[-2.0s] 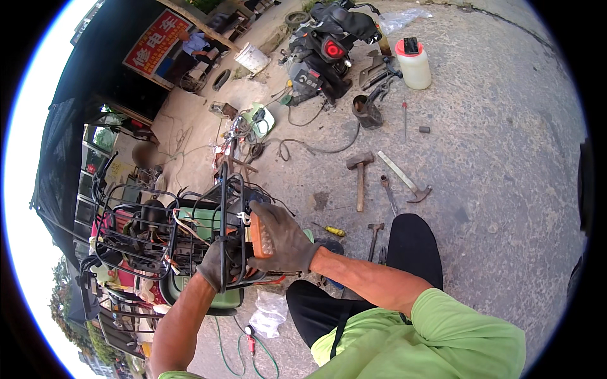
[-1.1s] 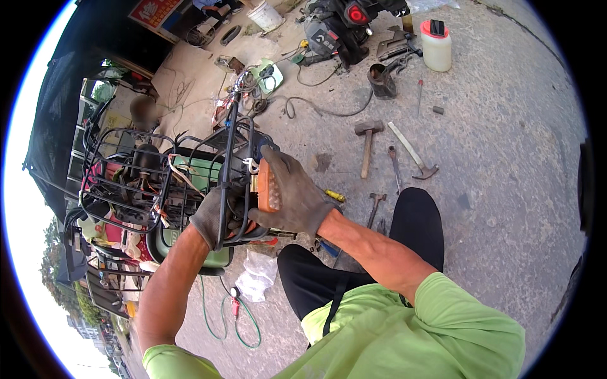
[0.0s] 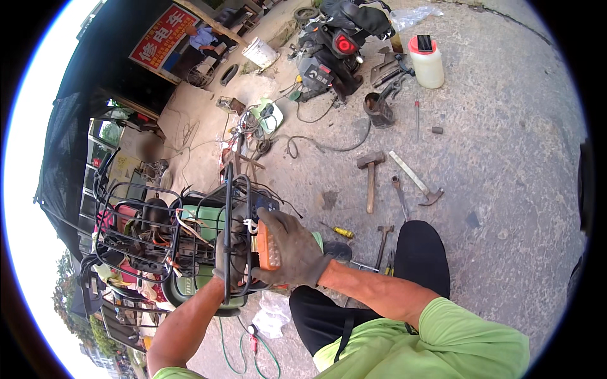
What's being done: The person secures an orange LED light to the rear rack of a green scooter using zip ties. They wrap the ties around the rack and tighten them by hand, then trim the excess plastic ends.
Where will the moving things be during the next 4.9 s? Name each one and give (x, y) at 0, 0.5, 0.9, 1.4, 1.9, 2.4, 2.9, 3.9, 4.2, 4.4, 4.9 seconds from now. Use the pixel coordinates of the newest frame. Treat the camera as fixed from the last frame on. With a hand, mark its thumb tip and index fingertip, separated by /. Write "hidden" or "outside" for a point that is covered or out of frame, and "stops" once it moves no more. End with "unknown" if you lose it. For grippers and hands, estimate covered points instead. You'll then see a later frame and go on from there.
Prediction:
orange LED light: (267, 245) (267, 245) (268, 248) (266, 249) (270, 247) (273, 243) (275, 244) (275, 240) (274, 241) (278, 239) (283, 235)
left hand: (240, 228)/(244, 232) (242, 283)/(248, 277) (248, 282)/(252, 280) (252, 285)/(258, 275) (254, 281)/(258, 271) (255, 275)/(255, 270) (262, 276)/(258, 271) (260, 271)/(265, 262) (261, 272)/(265, 261) (261, 274)/(266, 267) (263, 266)/(264, 256)
right hand: (258, 271)/(265, 208) (258, 271)/(264, 210) (259, 273)/(265, 211) (257, 274)/(262, 212) (260, 274)/(267, 212) (261, 269)/(266, 210) (266, 268)/(269, 212) (291, 274)/(291, 213) (286, 263)/(288, 217) (290, 236)/(288, 223) (290, 219)/(288, 227)

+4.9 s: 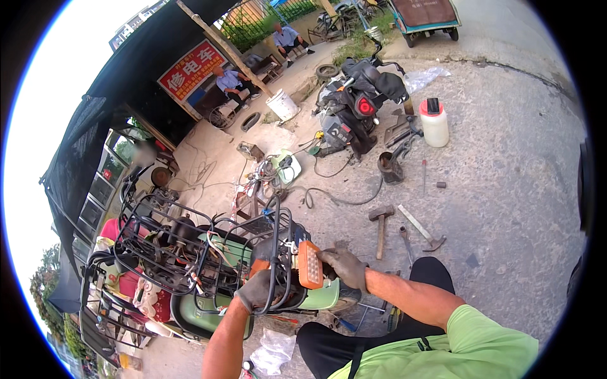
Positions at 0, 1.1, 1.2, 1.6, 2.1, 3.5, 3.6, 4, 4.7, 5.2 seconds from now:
white cigarette: hidden hidden hidden hidden hidden (249, 279) (249, 279) (251, 279) (245, 291) (245, 283)
left hand: (291, 290)/(291, 282) (309, 270)/(307, 261) (310, 270)/(310, 260) (296, 297)/(298, 286) (293, 297)/(289, 290) (257, 283)/(260, 284) (256, 284)/(260, 284) (258, 282)/(261, 283) (250, 289)/(251, 286) (247, 283)/(247, 280)
right hand: (319, 251)/(314, 259) (311, 258)/(316, 235) (303, 282)/(307, 230) (295, 289)/(309, 230) (300, 287)/(309, 231) (338, 261)/(354, 227) (340, 257)/(355, 225) (339, 254)/(338, 237) (354, 284)/(354, 272) (344, 275)/(342, 269)

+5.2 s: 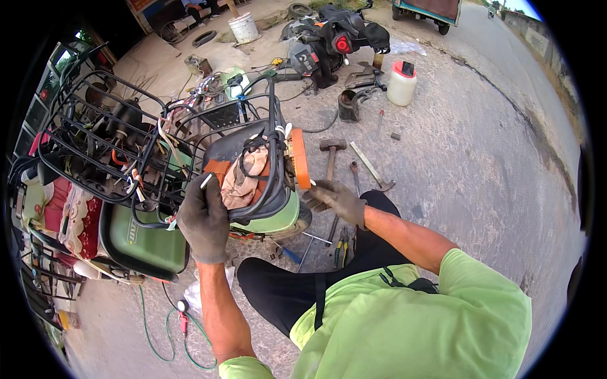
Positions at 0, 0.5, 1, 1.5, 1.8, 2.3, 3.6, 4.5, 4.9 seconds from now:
white cigarette: (206, 181) (204, 189) (204, 189) (215, 189) (217, 193) (223, 191) (218, 203) hidden hidden
left hand: (210, 180)/(209, 177) (210, 188)/(209, 183) (209, 187)/(206, 182) (214, 187)/(210, 180) (218, 185)/(215, 181) (222, 185)/(217, 181) (209, 188)/(202, 174) (94, 238)/(95, 223) (75, 191)/(81, 174)
right hand: (315, 187)/(307, 183) (308, 175)/(293, 172) (307, 180)/(295, 174) (287, 96)/(272, 87) (224, 150)/(219, 130) (229, 161)/(229, 140) (235, 170)/(236, 147) (232, 170)/(233, 146) (230, 169)/(232, 147)

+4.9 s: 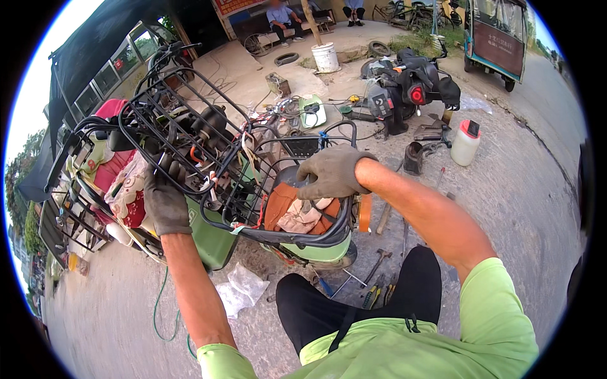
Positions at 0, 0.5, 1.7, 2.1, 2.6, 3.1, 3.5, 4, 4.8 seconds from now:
black wire basket lid: (180, 128) (268, 131) (289, 157) (291, 157) (283, 166) stops
white cigarette: hidden (202, 179) (236, 194) (238, 195) (180, 229) (175, 209) (172, 196) (169, 183) hidden
left hand: (147, 167)/(157, 155) (209, 169)/(218, 160) (239, 186)/(240, 179) (238, 186)/(240, 180) (181, 215)/(189, 198) (263, 307)/(263, 307) (269, 308)/(268, 307) (161, 181)/(162, 175) (215, 145)/(213, 146)
right hand: (304, 197)/(307, 177) (298, 184)/(302, 175) (304, 187)/(306, 178) (304, 186)/(305, 178) (304, 185)/(304, 176) (302, 186)/(303, 176) (303, 186)/(304, 176) (304, 186)/(305, 176) (315, 175)/(310, 163)

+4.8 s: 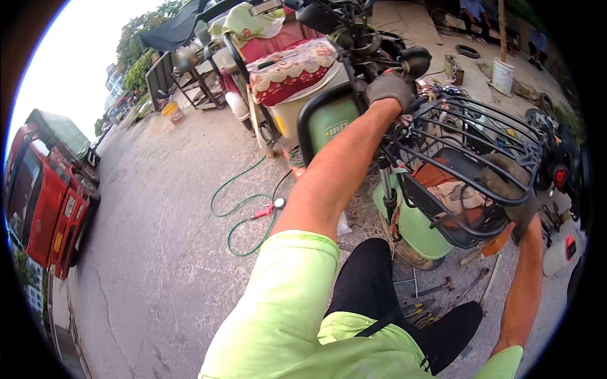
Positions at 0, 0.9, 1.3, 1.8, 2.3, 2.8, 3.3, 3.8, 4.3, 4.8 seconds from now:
left hand: (402, 83)/(397, 83) (400, 109)/(393, 106) (353, 15)/(351, 15) (272, 8)/(264, 18) (272, 27)/(262, 32) (298, 14)/(284, 26) (303, 13)/(285, 28) (304, 9)/(283, 27) (299, 13)/(282, 25) (298, 14)/(281, 26)
right hand: (489, 176)/(486, 162) (474, 221)/(473, 210) (469, 211)/(471, 209) (457, 220)/(461, 214) (434, 213)/(436, 209) (446, 237)/(447, 230) (456, 241)/(460, 233) (457, 235)/(460, 225) (457, 229)/(459, 230) (458, 227)/(461, 222)

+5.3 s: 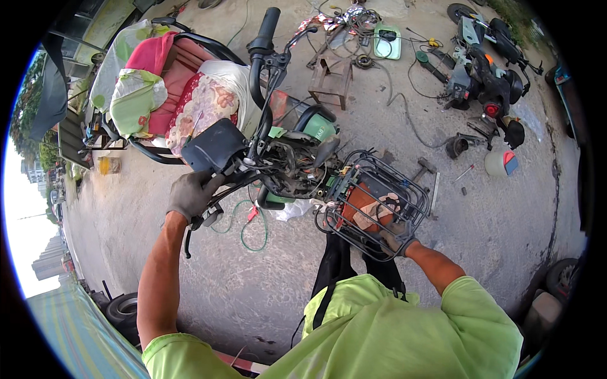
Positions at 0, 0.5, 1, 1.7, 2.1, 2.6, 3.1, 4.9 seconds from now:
black scooter display panel: (214, 147) (214, 147) (214, 147) (214, 147) (214, 147) (215, 149) (216, 133) (221, 159)
left hand: (222, 177)/(212, 182) (220, 177)/(212, 179) (221, 179)/(210, 186) (228, 187)/(219, 187) (207, 170)/(206, 171) (202, 148)/(210, 144) (198, 139)/(201, 132) (194, 173)/(210, 164)
right hand: (383, 234)/(386, 238) (383, 239)/(387, 238) (386, 238)/(389, 236) (390, 272)/(398, 260) (374, 262)/(379, 260) (382, 260)/(384, 259) (344, 275)/(346, 274) (348, 273)/(349, 273)

